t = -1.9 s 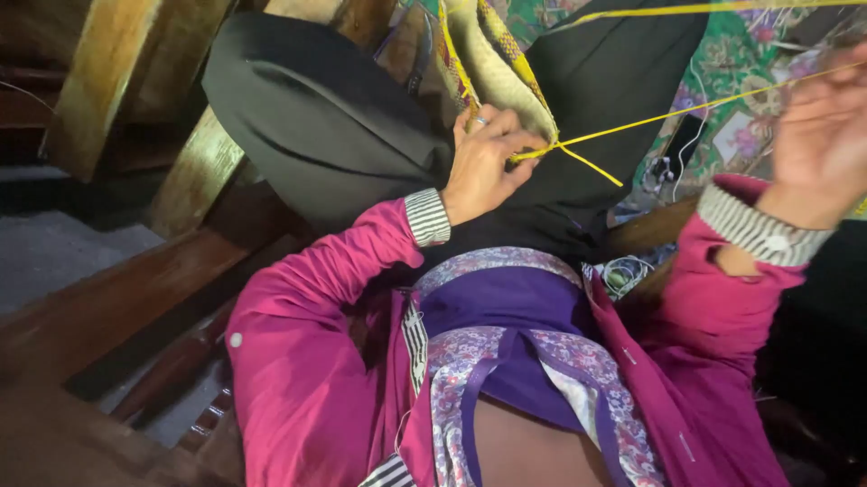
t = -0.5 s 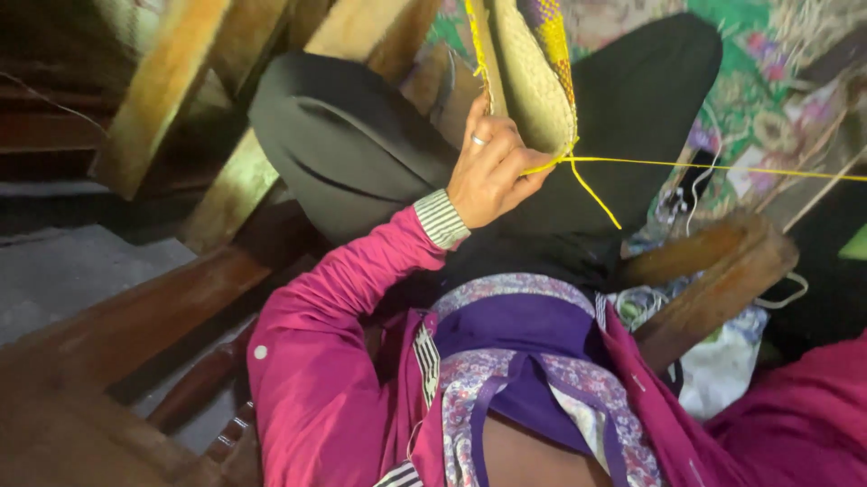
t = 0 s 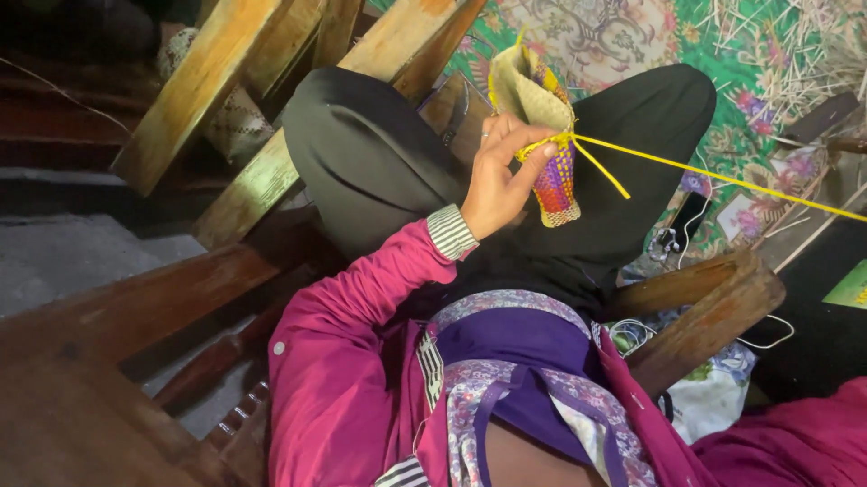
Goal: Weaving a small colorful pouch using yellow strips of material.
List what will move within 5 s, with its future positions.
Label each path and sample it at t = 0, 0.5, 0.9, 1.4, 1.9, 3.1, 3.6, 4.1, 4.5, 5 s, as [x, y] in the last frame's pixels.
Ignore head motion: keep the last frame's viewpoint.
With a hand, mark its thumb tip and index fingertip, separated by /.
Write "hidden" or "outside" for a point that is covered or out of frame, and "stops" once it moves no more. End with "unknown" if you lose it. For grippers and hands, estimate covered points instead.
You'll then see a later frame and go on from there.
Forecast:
colorful woven pouch: [539, 122] [547, 130] [544, 130] [555, 124] [572, 105] [533, 141] [533, 131] [541, 131] [542, 128] [553, 125]
long yellow strip: hidden [678, 206] [691, 247] [697, 253] [792, 280] [549, 273] [554, 274] [542, 265] [545, 273] [533, 253]
left hand: [549, 149]/[555, 134] [549, 160]/[562, 146] [549, 163]/[562, 152] [556, 172]/[558, 153] [580, 181]/[568, 176] [551, 195]/[554, 178] [564, 192]/[558, 190] [559, 202]/[560, 189] [564, 195]/[561, 192] [562, 192]/[562, 184]

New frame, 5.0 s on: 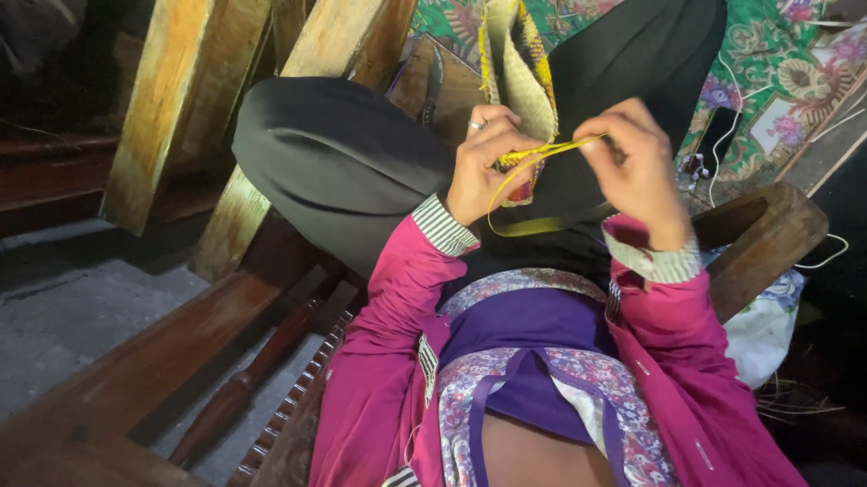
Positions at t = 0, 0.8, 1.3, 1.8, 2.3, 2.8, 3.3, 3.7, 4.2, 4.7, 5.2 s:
colorful woven pouch: [519, 81] [481, 104] [482, 99] [483, 98] [487, 97] [484, 131] [480, 134] [481, 133] [479, 136] [480, 132] [473, 131]
long yellow strip: [522, 229] [622, 35] [574, 21] [718, 55] [718, 37] [633, 63] [585, 71] [707, 63] [682, 53] [694, 54] [716, 62]
flat metal needle: hidden [537, 117] [550, 115] [561, 114] [621, 132] [636, 143] [617, 125] [637, 137] [618, 154] [607, 141] [601, 150]
left hand: [542, 156]/[542, 147] [486, 119]/[490, 106] [495, 130]/[497, 111] [503, 138]/[503, 116] [564, 159]/[556, 147] [575, 184]/[577, 151] [571, 182]/[567, 149] [572, 177]/[566, 154] [556, 177]/[563, 153] [560, 184]/[565, 153] [560, 182]/[553, 161]
right hand: [584, 138]/[577, 140] [578, 121]/[563, 114] [540, 126]/[543, 129] [541, 112]/[552, 115] [602, 133]/[611, 129] [612, 144]/[624, 144] [574, 146]/[571, 135] [588, 144]/[584, 145] [577, 164]/[577, 164] [576, 145]/[574, 145] [579, 148]/[578, 152]

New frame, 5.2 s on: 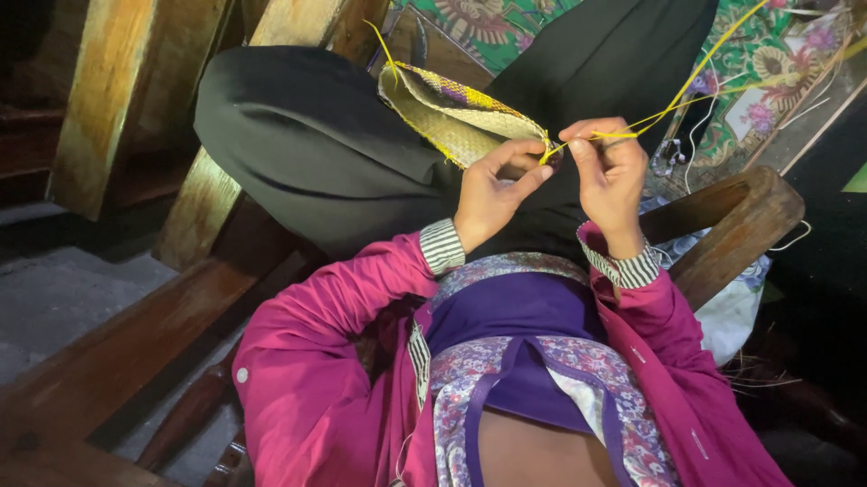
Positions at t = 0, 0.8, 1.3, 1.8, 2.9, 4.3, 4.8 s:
colorful woven pouch: [463, 115] [457, 116] [454, 112] [451, 111] [448, 110] [526, 122] [523, 149]
long yellow strip: [718, 47] [630, 38] [570, 41] [585, 52] [600, 52] [509, 16] [639, 191]
flat metal needle: [596, 138] [594, 119] [592, 107] [570, 130] hidden hidden hidden
left hand: [552, 170]/[545, 148] [526, 157]/[525, 143] [501, 134]/[502, 126] [500, 132]/[500, 120] [503, 143]/[503, 133] [571, 179]/[560, 189] [602, 380]/[545, 366]
right hand: [574, 135]/[573, 140] [542, 129]/[539, 130] [580, 107]/[541, 104] [542, 121]/[542, 122] [514, 152]/[502, 162] [590, 56]/[579, 49] [598, 63]/[585, 46]

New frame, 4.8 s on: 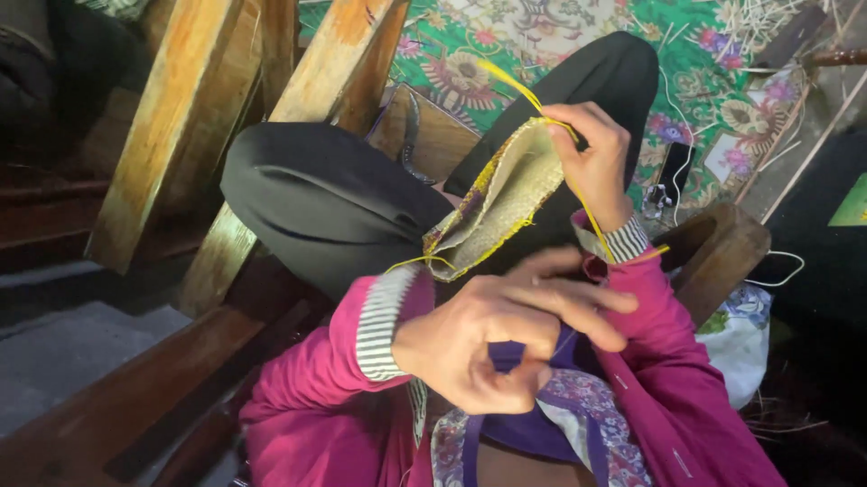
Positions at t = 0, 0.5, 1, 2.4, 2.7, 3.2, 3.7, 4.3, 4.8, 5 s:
colorful woven pouch: [501, 196] [525, 198] [506, 172] [519, 171] [511, 179] [514, 193] [519, 212] [507, 223] [510, 206] [506, 201]
long yellow strip: [591, 223] [530, 86] [513, 283] [546, 262] [552, 258] [537, 275] [559, 266] [527, 250] [516, 263] [515, 263]
left hand: [556, 374]/[513, 370] [546, 128]/[546, 130] [544, 215]/[534, 218] [516, 181]/[522, 188] [510, 195]/[516, 200] [501, 170]/[506, 172] [523, 166]/[522, 161] [519, 155]/[511, 174] [523, 180]/[509, 184] [515, 188]/[507, 185]
right hand: [556, 123]/[544, 111] [558, 129]/[559, 115] [555, 125]/[551, 113] [546, 140]/[546, 96] [546, 143]/[549, 87] [544, 140]/[525, 91] [533, 144]/[523, 85] [526, 145]/[506, 92] [526, 146]/[510, 90] [523, 147]/[514, 89]

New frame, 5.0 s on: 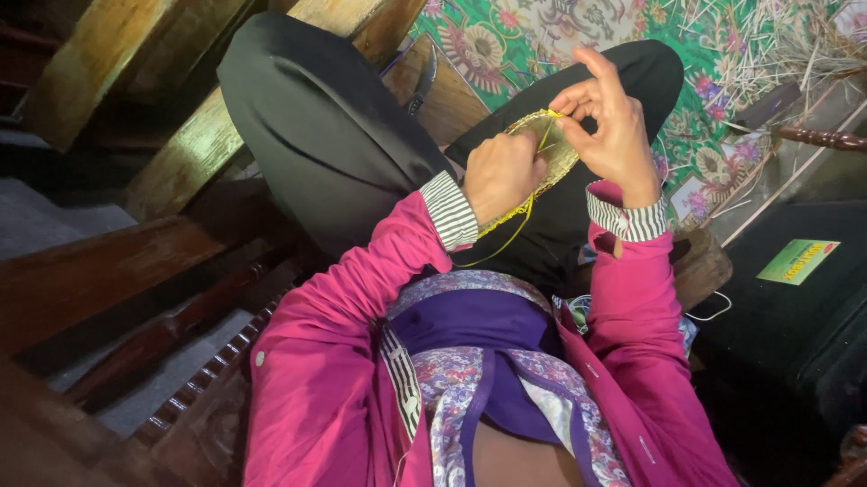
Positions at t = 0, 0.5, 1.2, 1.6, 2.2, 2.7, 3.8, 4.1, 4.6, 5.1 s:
colorful woven pouch: [535, 165] [530, 160] [517, 193] [559, 175] [558, 189] [527, 189] [587, 137] [614, 130] stops
long yellow strip: [512, 238] [512, 241] [560, 272] [700, 126] [732, 112] [705, 53] [668, 109] [693, 132] [759, 169] [622, 173]
flat metal needle: hidden hidden hidden hidden [590, 125] [602, 98] [659, 213] [635, 185] [631, 204] hidden
left hand: [532, 162]/[523, 158] [534, 167]/[521, 166] [534, 84]/[532, 101] [593, 15]/[601, 29] [603, 72]/[635, 56] [592, 68]/[627, 39] [544, 176]/[535, 173] [570, 168]/[555, 164] [580, 177]/[572, 176] [580, 175]/[571, 178]
right hand: [561, 118]/[574, 51] [560, 110]/[583, 53] [571, 128]/[595, 82] [635, 143]/[658, 136] [624, 193]/[654, 184] [641, 145]/[649, 133] [728, 211]/[733, 208] [663, 175]/[705, 154] [652, 202]/[647, 202] [625, 199]/[608, 195]

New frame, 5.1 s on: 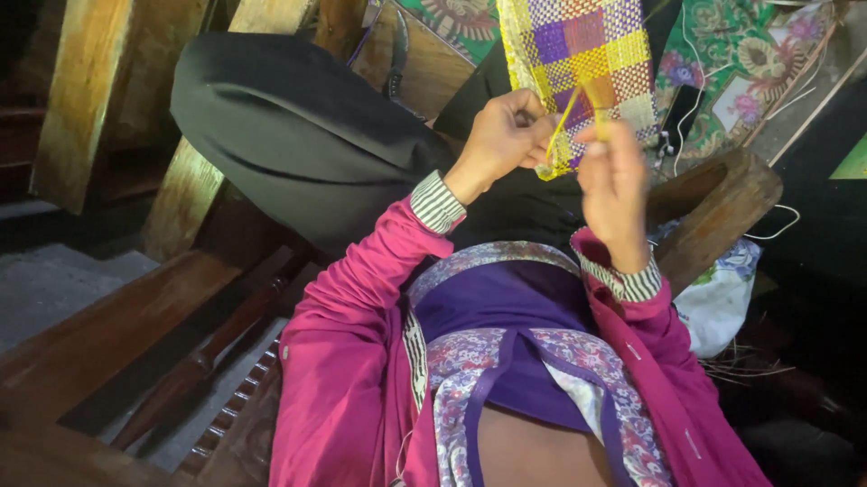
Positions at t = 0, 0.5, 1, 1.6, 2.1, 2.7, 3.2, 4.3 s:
colorful woven pouch: [580, 74] [551, 40] [478, 87] [482, 86] [493, 84] [495, 86] [501, 82] [498, 93]
long yellow strip: [596, 115] [624, 28] [672, 5] outside [696, 57] [692, 106] [680, 110] [694, 118]
flat metal needle: hidden hidden hidden hidden [621, 160] [619, 166] [599, 163] [632, 155]
left hand: [557, 124]/[550, 129] [571, 105]/[566, 111] [564, 115]/[556, 140] [558, 126]/[562, 150] [567, 149]/[567, 169] [557, 147]/[561, 167] [565, 151]/[561, 173] [548, 144]/[549, 159]
right hand: [603, 144]/[586, 142] [561, 142]/[570, 137] [576, 125]/[572, 129] [571, 128]/[573, 129] [675, 149]/[639, 142] [614, 159]/[610, 161] [583, 159]/[592, 168] [598, 147]/[606, 154]

